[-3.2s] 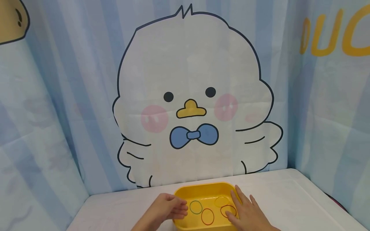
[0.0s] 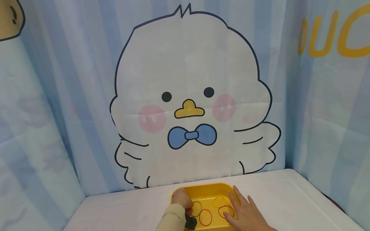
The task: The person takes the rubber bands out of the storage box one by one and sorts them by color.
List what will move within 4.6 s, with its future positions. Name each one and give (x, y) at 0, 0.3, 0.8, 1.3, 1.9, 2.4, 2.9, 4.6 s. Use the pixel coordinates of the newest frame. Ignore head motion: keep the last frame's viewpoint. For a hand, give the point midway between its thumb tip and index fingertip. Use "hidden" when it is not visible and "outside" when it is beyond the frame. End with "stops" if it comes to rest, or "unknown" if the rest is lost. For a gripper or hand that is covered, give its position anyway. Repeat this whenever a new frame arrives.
green rubber band: (195, 209) (195, 208) (196, 207) (197, 206) (199, 203) (202, 202) (202, 204) (189, 226)
left hand: (189, 204) (190, 202) (190, 201) (194, 200) (198, 196) (200, 195) (199, 196) (185, 222)

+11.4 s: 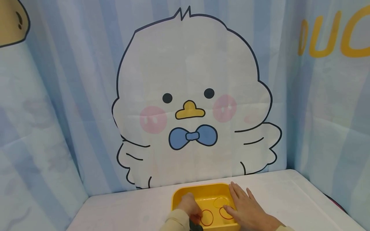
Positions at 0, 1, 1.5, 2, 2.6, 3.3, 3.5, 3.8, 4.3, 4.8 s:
left hand: (200, 210) (202, 209) (202, 209) (202, 209) (203, 211) (205, 212) (205, 211) (204, 210) (206, 205) (207, 202)

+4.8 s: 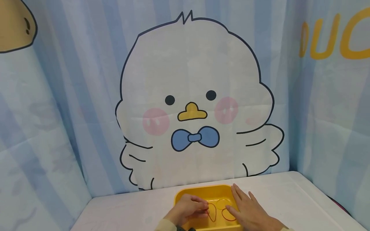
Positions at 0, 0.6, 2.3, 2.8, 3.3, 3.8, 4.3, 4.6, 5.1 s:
red rubber band: (212, 212) (220, 219) hidden hidden hidden hidden hidden hidden hidden
left hand: (209, 203) (216, 208) unknown

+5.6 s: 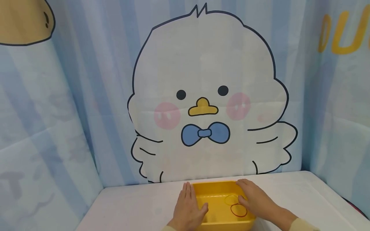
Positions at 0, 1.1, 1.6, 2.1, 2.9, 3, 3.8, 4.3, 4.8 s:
right hand: (236, 190) (231, 202) (233, 207) unknown

